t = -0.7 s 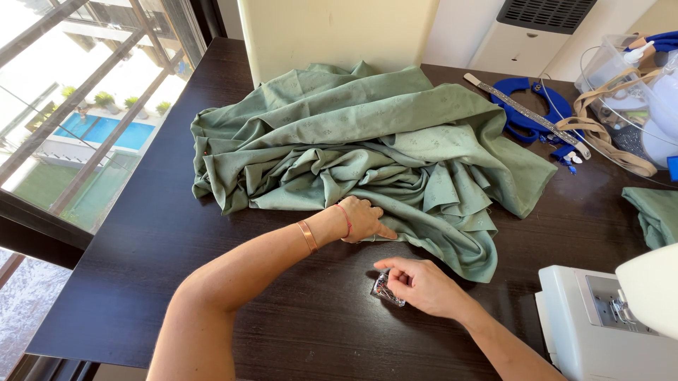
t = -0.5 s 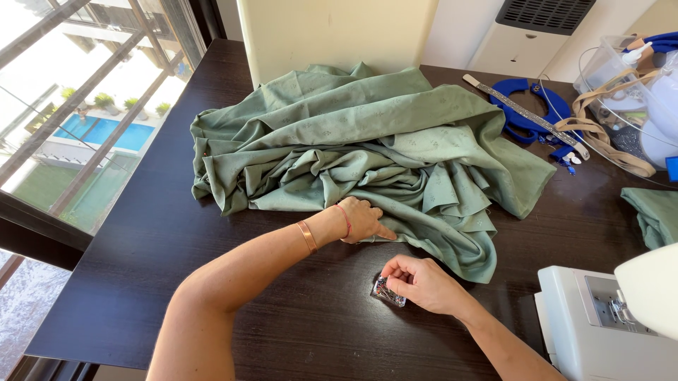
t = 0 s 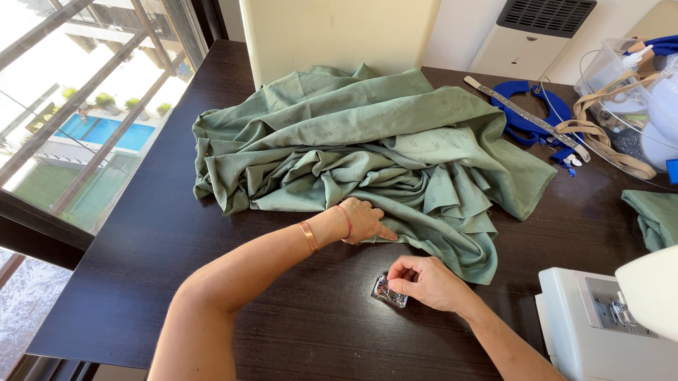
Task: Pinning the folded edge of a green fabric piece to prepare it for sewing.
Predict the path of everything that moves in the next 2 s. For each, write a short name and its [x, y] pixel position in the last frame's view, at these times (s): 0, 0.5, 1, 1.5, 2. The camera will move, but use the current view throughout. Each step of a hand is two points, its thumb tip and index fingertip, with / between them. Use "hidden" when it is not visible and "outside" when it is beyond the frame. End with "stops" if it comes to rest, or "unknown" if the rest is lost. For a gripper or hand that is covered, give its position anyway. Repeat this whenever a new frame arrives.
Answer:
small sewing pin: [387, 282] [388, 234] [384, 227] [382, 223] [373, 222]
left hand: [359, 236]/[398, 238] [344, 235]/[382, 235] [360, 241]/[359, 244] [356, 227]/[375, 219] [353, 229]/[355, 229]
right hand: [390, 284]/[392, 286] [393, 231]/[392, 234] [397, 216]/[395, 223] [399, 216]/[397, 224] [391, 218]/[392, 225]

